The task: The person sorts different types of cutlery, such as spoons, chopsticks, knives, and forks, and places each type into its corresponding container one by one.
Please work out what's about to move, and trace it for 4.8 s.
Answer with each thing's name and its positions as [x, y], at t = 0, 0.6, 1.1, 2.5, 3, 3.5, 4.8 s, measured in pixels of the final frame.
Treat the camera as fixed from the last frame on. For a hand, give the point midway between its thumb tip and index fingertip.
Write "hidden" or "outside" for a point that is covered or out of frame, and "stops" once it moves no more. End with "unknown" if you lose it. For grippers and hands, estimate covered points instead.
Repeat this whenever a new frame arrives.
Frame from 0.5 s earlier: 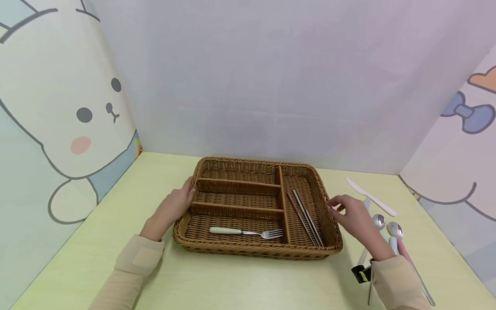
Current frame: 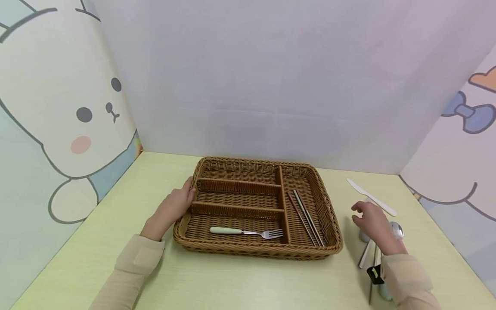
silver table knife: [366, 214] [365, 212] [364, 212] [352, 193] [330, 183] [303, 177] [254, 200]
right hand: [358, 216] [367, 222] [369, 224] [360, 204] [344, 193] [319, 189] [266, 202]

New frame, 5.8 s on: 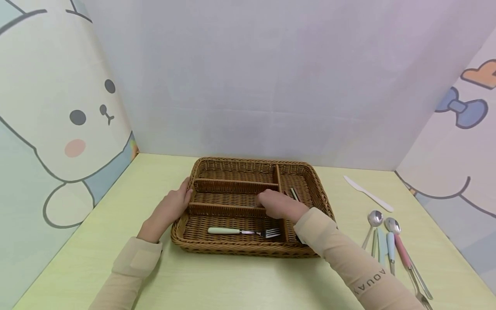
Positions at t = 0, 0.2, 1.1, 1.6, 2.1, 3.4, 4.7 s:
right hand: [261, 211] [262, 211] [285, 195] [318, 191] [350, 206] [373, 235] [369, 238]

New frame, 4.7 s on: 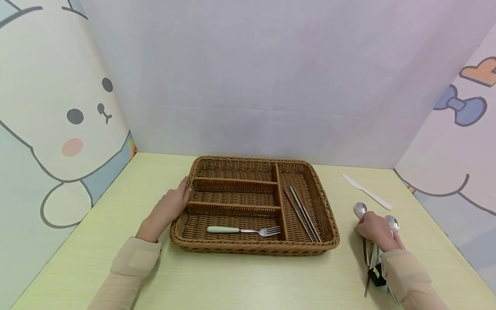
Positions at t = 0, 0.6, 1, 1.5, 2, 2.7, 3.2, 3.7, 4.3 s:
all-metal spoon: [363, 234] [364, 228] [360, 212] [346, 193] [321, 179] [294, 175] [278, 174] [267, 175] [254, 178]
right hand: [368, 236] [363, 228] [360, 217] [351, 200] [326, 186] [291, 178] [277, 179] [267, 181] [259, 188]

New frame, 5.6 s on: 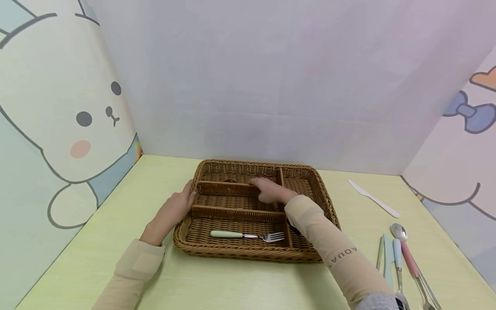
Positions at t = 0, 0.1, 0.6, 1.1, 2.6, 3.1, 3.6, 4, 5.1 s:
all-metal spoon: [250, 183] [250, 182] [246, 182] [236, 181] stops
shiny whitish table knife: [374, 199] [374, 199] [374, 199] [374, 199] [373, 197] [372, 199] [372, 200] [372, 201] [354, 184]
right hand: [254, 188] [254, 188] [253, 187] [273, 179] [383, 201] unknown

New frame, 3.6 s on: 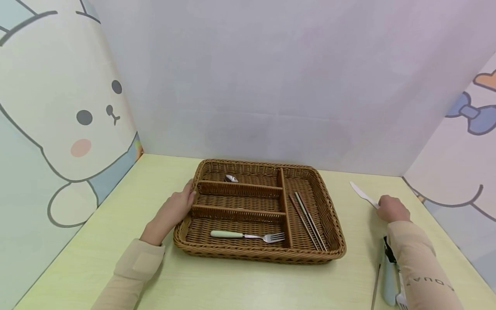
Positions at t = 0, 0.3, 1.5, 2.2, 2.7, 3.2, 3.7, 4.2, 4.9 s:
shiny whitish table knife: [373, 201] [373, 202] [356, 185] [321, 179] [291, 185] [267, 195] [255, 203] [249, 206] [246, 205]

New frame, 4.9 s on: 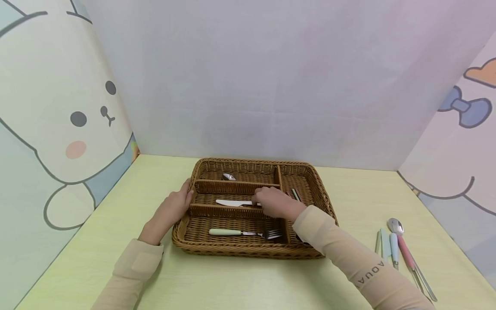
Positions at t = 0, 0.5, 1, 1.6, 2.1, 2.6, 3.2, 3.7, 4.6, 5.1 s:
metal chopstick: [377, 245] [377, 245] [377, 245] [377, 245] [377, 245] [374, 267] [375, 267] [374, 267] [370, 248] [360, 227]
right hand: [258, 208] [268, 195] [310, 190] [360, 220] [385, 244] [381, 248] [375, 247] [374, 248] [368, 228] [356, 206]

